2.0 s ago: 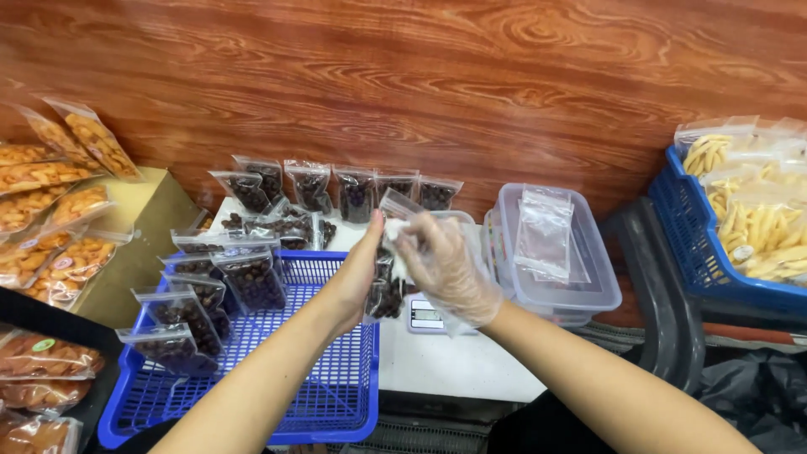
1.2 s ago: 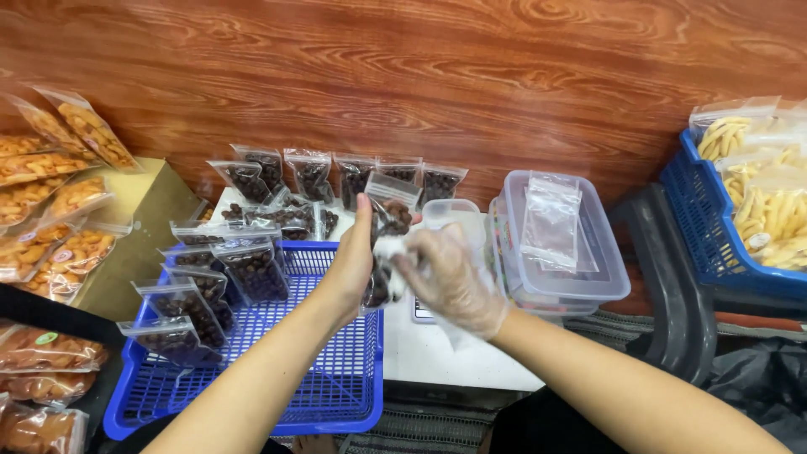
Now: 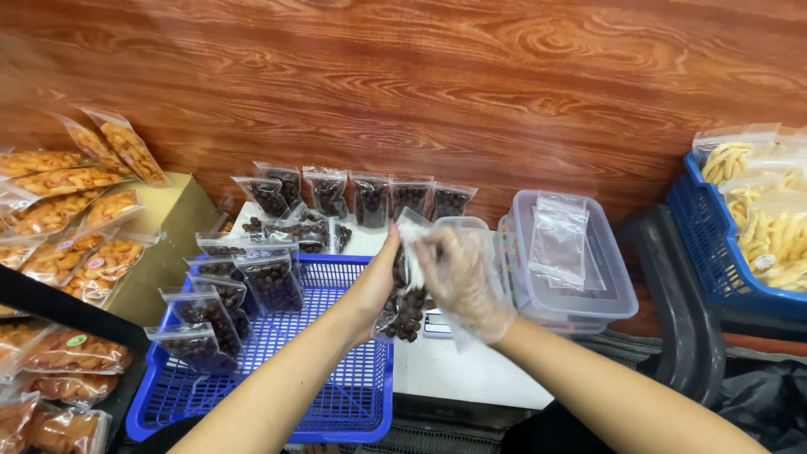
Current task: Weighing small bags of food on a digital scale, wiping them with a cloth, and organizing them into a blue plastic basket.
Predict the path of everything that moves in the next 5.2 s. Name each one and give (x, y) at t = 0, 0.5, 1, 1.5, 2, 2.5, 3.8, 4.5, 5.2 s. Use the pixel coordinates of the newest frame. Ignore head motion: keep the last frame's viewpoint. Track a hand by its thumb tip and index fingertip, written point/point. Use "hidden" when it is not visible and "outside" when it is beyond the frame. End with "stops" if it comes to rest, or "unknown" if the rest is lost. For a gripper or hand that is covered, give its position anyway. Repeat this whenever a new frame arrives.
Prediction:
small zip bag of dark round snacks: (406, 282) (403, 284) (400, 285) (392, 274) (406, 270) (399, 264) (374, 269) (456, 227) (469, 250)
crumpled white cloth: (412, 242) (411, 227) (411, 245) (446, 206) (420, 239) (409, 241) (415, 349) (429, 364) (429, 364)
left hand: (397, 219)/(417, 238) (417, 241)/(421, 251) (387, 225)/(405, 242) (389, 230)/(415, 245) (411, 238)/(415, 228) (389, 229)/(405, 220) (401, 250)/(394, 243) (430, 288)/(400, 228) (407, 288)/(383, 228)
right hand: (407, 253)/(415, 250) (418, 245)/(423, 238) (405, 263)/(411, 253) (444, 220)/(446, 224) (417, 247)/(426, 228) (404, 259)/(414, 256) (425, 351)/(429, 340) (478, 210)/(472, 201) (505, 238)/(491, 233)

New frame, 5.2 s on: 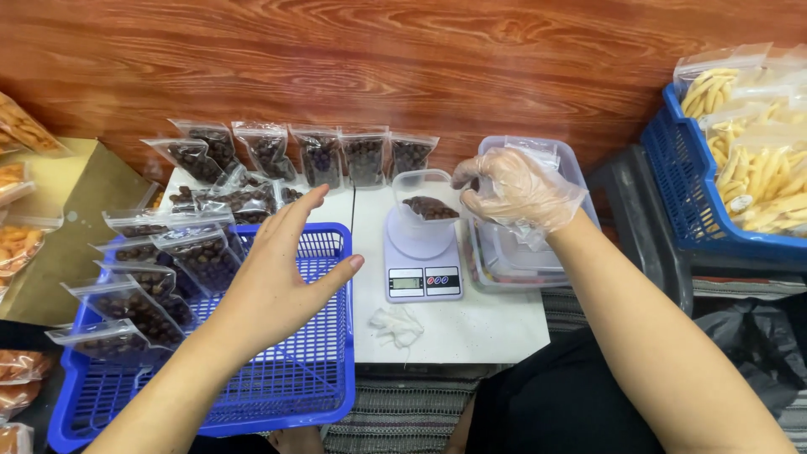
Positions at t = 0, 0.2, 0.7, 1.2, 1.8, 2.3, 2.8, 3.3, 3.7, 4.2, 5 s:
small zip bag of dark round snacks: (432, 208) (432, 208) (433, 209) (422, 203) (231, 286) (206, 294) (182, 303) hidden hidden hidden hidden
left hand: (356, 260)/(326, 190) (350, 258)/(317, 186) (335, 243)/(298, 170) (202, 190)/(166, 151) (197, 190)/(189, 170) (198, 191)/(192, 170) (193, 193)/(186, 168) stops
right hand: (472, 193)/(457, 188) (477, 192)/(461, 187) (452, 240)/(442, 205) (446, 205)/(440, 197) (236, 262)/(240, 258) (187, 279)/(194, 264) (163, 288)/(176, 264) (151, 367)/(159, 354) (100, 406)/(109, 400) (146, 357)/(144, 346) (142, 337)/(157, 317)

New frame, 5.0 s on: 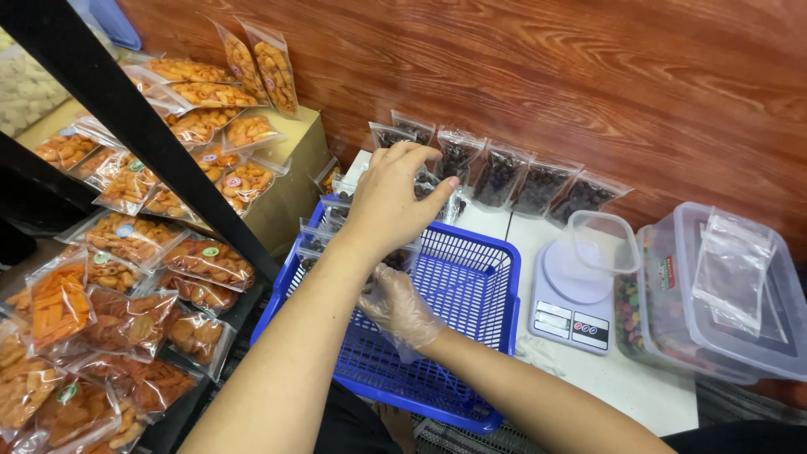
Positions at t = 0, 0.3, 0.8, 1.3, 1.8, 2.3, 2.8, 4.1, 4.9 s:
small zip bag of dark round snacks: (586, 198) (586, 198) (580, 198) (643, 175) (625, 242) (625, 251) (613, 252) (618, 262) (670, 294)
left hand: (451, 182)/(439, 158) (446, 180)/(436, 153) (447, 186)/(436, 163) (455, 195)/(445, 170) (456, 205)/(447, 179) (461, 212)/(454, 186) (461, 214)/(453, 187) (465, 218)/(457, 192) (712, 311)/(676, 294)
right hand: (336, 290)/(349, 277) (434, 236)/(437, 235) (599, 192)/(603, 189) (685, 172)/(691, 177) (651, 234)/(665, 238) (654, 257)/(664, 254) (631, 256)/(651, 260) (634, 266)/(664, 268) (687, 266)/(680, 244)

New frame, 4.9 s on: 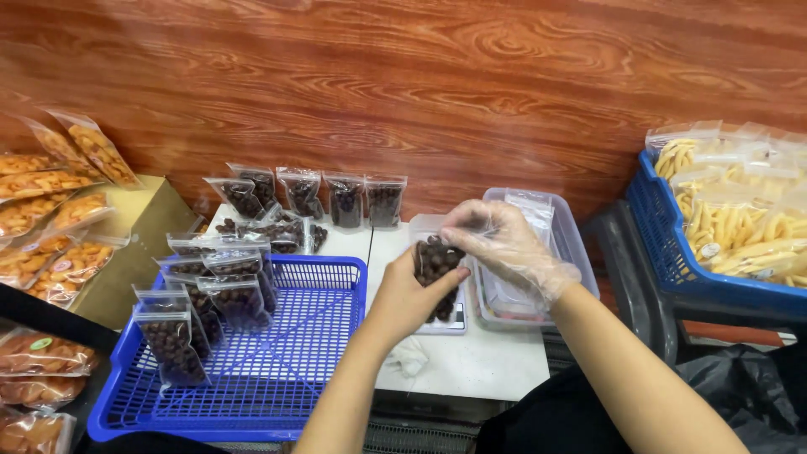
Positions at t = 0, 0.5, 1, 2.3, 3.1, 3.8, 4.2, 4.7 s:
small zip bag of dark round snacks: (438, 269) (413, 298) (424, 271) (338, 290) (386, 301) (383, 300) (375, 297) (382, 301)
crumpled white cloth: (407, 359) (407, 359) (407, 359) (412, 359) (379, 283) (376, 285) (369, 307) (371, 308)
left hand: (464, 274)/(447, 267) (385, 281)/(405, 297) (430, 291)/(426, 297) (332, 281)/(348, 275) (367, 277)/(398, 274) (366, 280)/(389, 271) (357, 279)/(388, 268) (364, 288)/(378, 270)
right hand: (440, 243)/(435, 227) (393, 280)/(395, 274) (417, 244)/(428, 266) (408, 365)/(411, 365) (378, 288)/(386, 285) (388, 291)/(375, 278) (377, 309)/(375, 308) (382, 313)/(387, 313)

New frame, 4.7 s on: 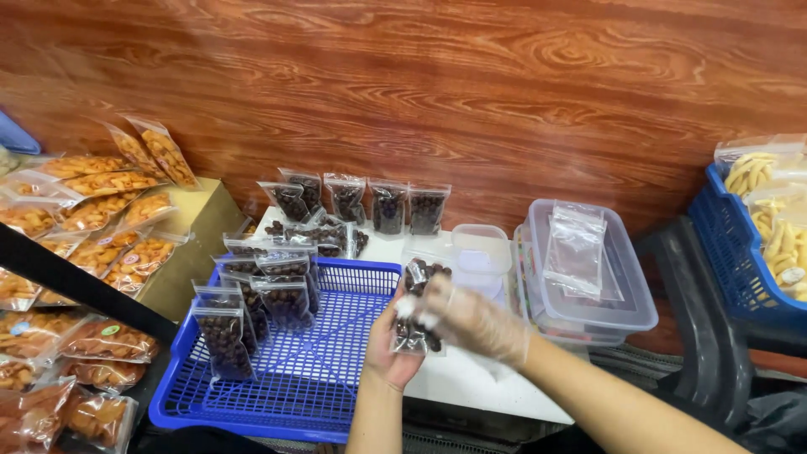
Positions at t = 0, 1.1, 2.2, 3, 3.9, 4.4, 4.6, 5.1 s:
small zip bag of dark round snacks: (421, 303) (422, 305) (443, 320) (436, 319) (409, 316) (412, 306) (416, 299) (428, 327)
crumpled white cloth: (410, 309) (415, 292) (453, 264) (443, 266) (411, 310) (417, 290) (423, 272) (418, 284)
left hand: (404, 288)/(418, 271) (400, 282)/(423, 261) (445, 298)/(445, 271) (416, 283)/(432, 264) (385, 282)/(418, 264) (386, 270)/(402, 272) (389, 275)/(424, 262) (391, 279)/(435, 263)
right hand: (422, 315)/(427, 314) (421, 296)/(426, 299) (450, 265)/(453, 268) (438, 273)/(440, 272) (417, 314)/(411, 313) (430, 294)/(431, 287) (428, 287)/(424, 285) (425, 290)/(423, 288)

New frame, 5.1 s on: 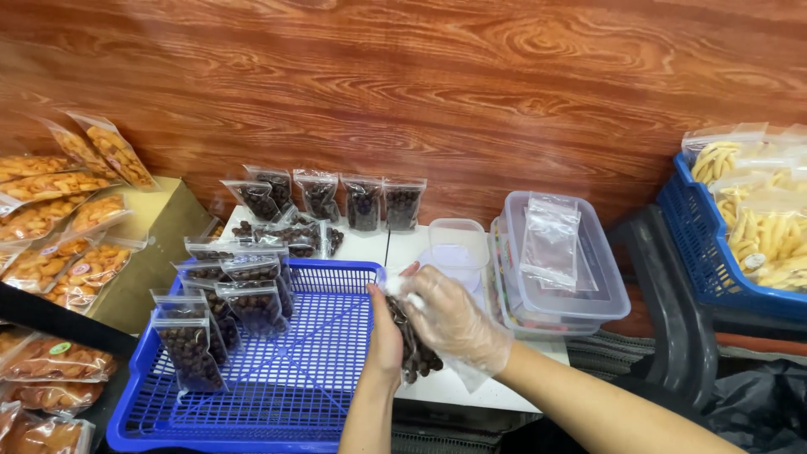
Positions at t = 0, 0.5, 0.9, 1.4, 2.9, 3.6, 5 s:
small zip bag of dark round snacks: (412, 332) (408, 329) (409, 328) (406, 333) (383, 299) (408, 325) (417, 325)
crumpled white cloth: (401, 289) (390, 295) (402, 278) (390, 305) (369, 343) (404, 286) (400, 283)
left hand: (372, 284)/(418, 265) (361, 280)/(410, 264) (376, 279)/(413, 267) (378, 263)/(411, 268) (355, 280)/(404, 266) (425, 320)/(420, 291) (431, 314)/(420, 289)
right hand: (408, 294)/(406, 293) (406, 302)/(394, 295) (418, 289)/(407, 282) (398, 308)/(390, 308) (402, 331)/(378, 330) (421, 292)/(409, 285) (418, 287)/(405, 281)

